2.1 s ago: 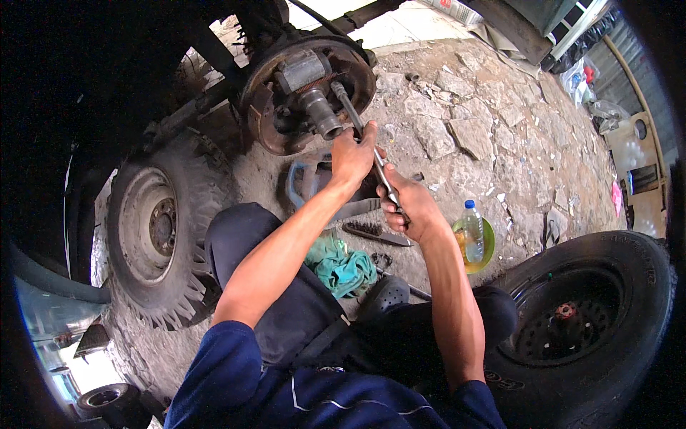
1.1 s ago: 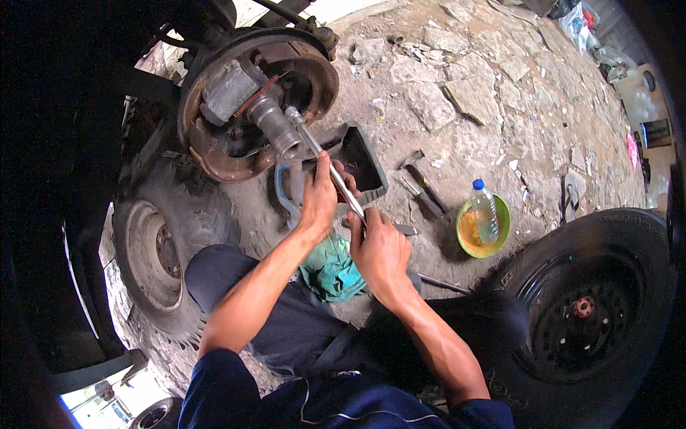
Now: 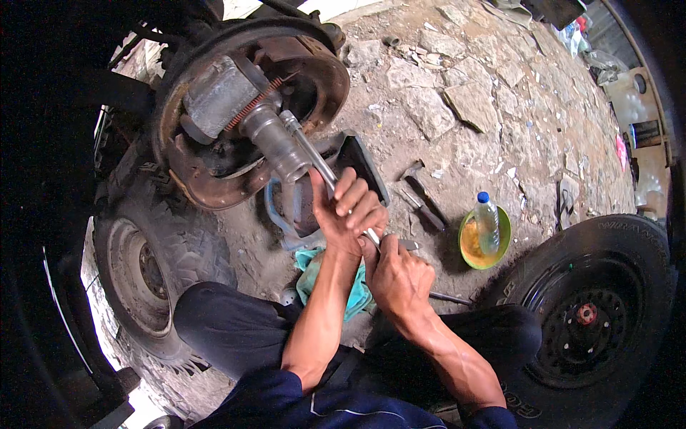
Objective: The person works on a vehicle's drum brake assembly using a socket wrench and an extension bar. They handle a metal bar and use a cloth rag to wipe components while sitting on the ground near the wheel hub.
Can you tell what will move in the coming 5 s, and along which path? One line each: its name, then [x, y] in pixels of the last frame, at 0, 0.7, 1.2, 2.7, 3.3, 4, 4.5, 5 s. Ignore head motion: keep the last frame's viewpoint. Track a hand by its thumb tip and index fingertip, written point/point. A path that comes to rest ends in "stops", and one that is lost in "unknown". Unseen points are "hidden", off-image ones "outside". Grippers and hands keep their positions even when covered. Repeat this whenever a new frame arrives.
silver socket wrench with long shaft: [333, 180] [333, 175] [337, 188] [338, 182] [333, 183] [340, 184] [357, 201] [380, 240]
left hand: [311, 169]/[338, 195] [318, 169]/[345, 181] [312, 170]/[339, 178] [310, 164]/[340, 193] [353, 168]/[343, 197] [324, 168]/[347, 177] [331, 158]/[349, 168] [368, 212]/[389, 235]
right hand: [370, 246]/[389, 257] [378, 232]/[397, 244] [380, 218]/[378, 251] [376, 240]/[391, 249] [369, 233]/[379, 245] [376, 241]/[395, 248] [382, 213]/[382, 237] [403, 282]/[418, 284]

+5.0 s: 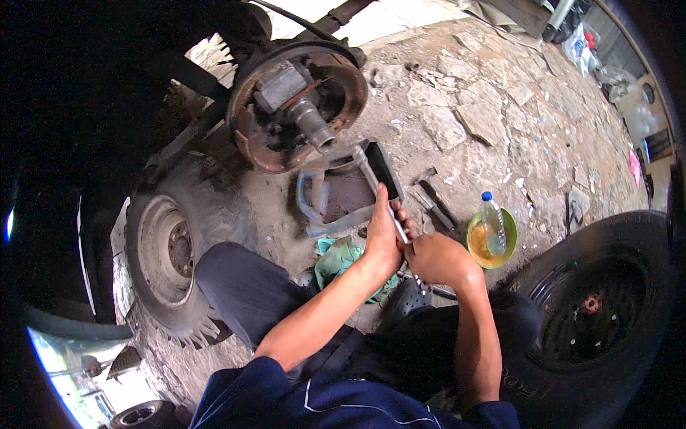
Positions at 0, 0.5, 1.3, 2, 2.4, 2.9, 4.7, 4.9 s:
silver socket wrench with long shaft: [389, 212] [321, 183] [320, 182] [326, 191] [323, 185] [321, 185] [312, 187] [327, 191]
left hand: [380, 187]/[396, 208] [293, 151]/[326, 159] [300, 154]/[321, 158] [307, 163]/[330, 169] [314, 158]/[329, 167] [319, 175]/[329, 175] [313, 189]/[335, 189] [304, 166]/[323, 162]
right hand: [407, 251]/[421, 258] [349, 243]/[365, 246] [346, 235]/[363, 235] [349, 210]/[341, 242] [351, 243]/[369, 237] [345, 250]/[367, 238] [343, 240]/[356, 245] [325, 201]/[338, 202]

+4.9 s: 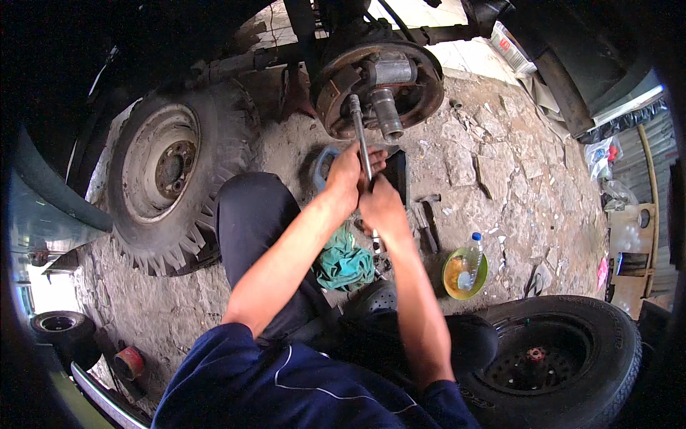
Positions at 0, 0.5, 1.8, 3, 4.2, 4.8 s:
left hand: [358, 141]/[374, 146] [351, 133]/[365, 148] [390, 198]/[385, 211] [383, 197]/[385, 208] [357, 115]/[361, 126] [358, 118]/[369, 133]
right hand: [365, 180]/[370, 185] [363, 135]/[352, 152] [343, 125]/[348, 139] [348, 133]/[357, 143] [362, 204]/[370, 214] [377, 208]/[377, 213]

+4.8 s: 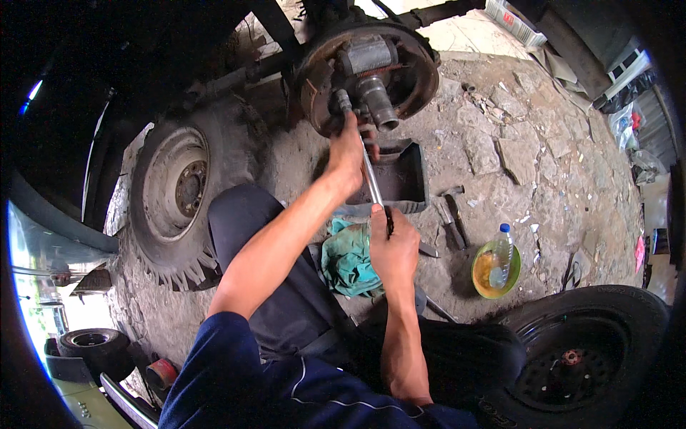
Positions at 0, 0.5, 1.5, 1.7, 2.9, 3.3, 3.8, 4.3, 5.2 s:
silver socket wrench with long shaft: [367, 166] [369, 164] [367, 166] [380, 179] [385, 172] [385, 170] stops
left hand: [351, 114]/[367, 129] [363, 129]/[376, 139] [356, 127]/[371, 140] [367, 146]/[382, 159] [374, 139]/[390, 151] [372, 133]/[391, 149] [385, 142]/[397, 164] [370, 141]/[402, 159] [381, 143]/[397, 157]
right hand: [380, 209]/[384, 215] [375, 217]/[392, 225] [384, 205]/[374, 232] [395, 215]/[394, 240] [404, 201]/[388, 222] [387, 210]/[402, 226] [413, 202]/[403, 225] [393, 204]/[408, 216] [393, 213]/[407, 216]

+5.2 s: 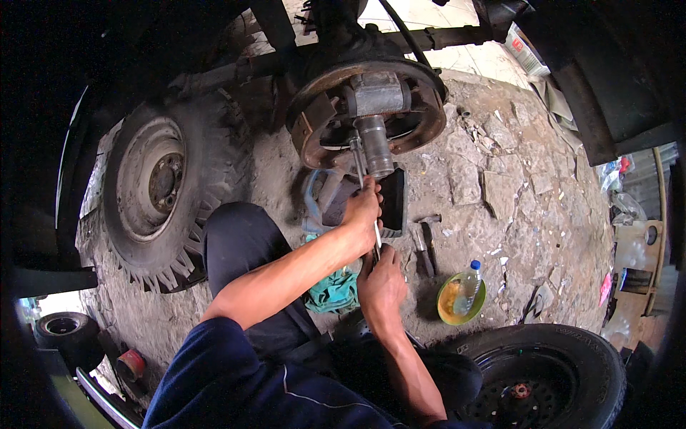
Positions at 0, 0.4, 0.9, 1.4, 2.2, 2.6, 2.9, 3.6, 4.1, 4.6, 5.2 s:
silver socket wrench with long shaft: [369, 202] [367, 197] [366, 195] [371, 212] [395, 196] [393, 192] [387, 188] [388, 191] [399, 190] [390, 189] [395, 186]
left hand: [368, 176]/[382, 192] [360, 168]/[374, 191] [378, 182]/[371, 216] [381, 181]/[382, 204] [387, 178]/[397, 203] [387, 174]/[395, 200] [382, 169]/[396, 194] [390, 163]/[396, 191] [401, 159]/[404, 184] [403, 180]/[390, 204] [392, 173]/[402, 196]
right hand: [371, 252]/[384, 254] [384, 236]/[369, 259] [371, 244]/[379, 258] [387, 230]/[382, 260] [401, 246]/[403, 262] [399, 242]/[404, 258] [392, 233]/[391, 257] [393, 240]/[394, 256] [412, 229]/[412, 248] [393, 243]/[400, 253] [398, 229]/[400, 254]

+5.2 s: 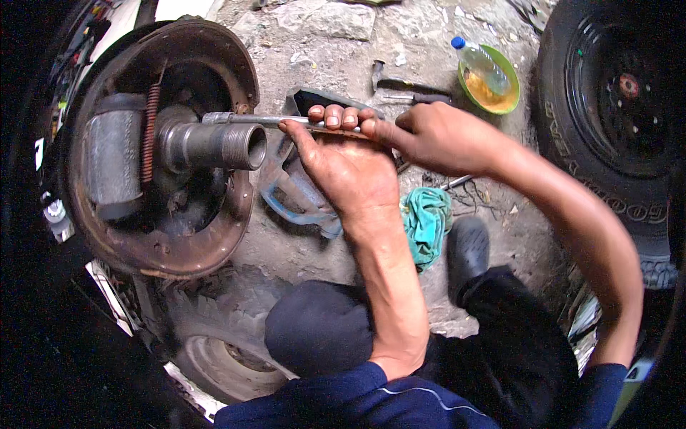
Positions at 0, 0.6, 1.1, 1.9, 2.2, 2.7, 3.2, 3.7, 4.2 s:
silver socket wrench with long shaft: [300, 122] [323, 133] [323, 123] [316, 136] [325, 128] [321, 132] [328, 127] [324, 132] [385, 173]
left hand: [279, 123]/[318, 118] [276, 134]/[330, 132] [306, 97]/[336, 122] [287, 121]/[330, 151] [291, 103]/[327, 138] [303, 98]/[336, 133] [324, 99]/[356, 136] [273, 130]/[320, 124] [376, 144]/[393, 156]
right hand: [371, 139]/[411, 144] [402, 146]/[416, 141] [378, 135]/[409, 149] [390, 153]/[402, 160] [388, 145]/[417, 145] [383, 155]/[417, 160] [390, 149]/[421, 144] [388, 143]/[436, 170] [465, 150]/[478, 145]

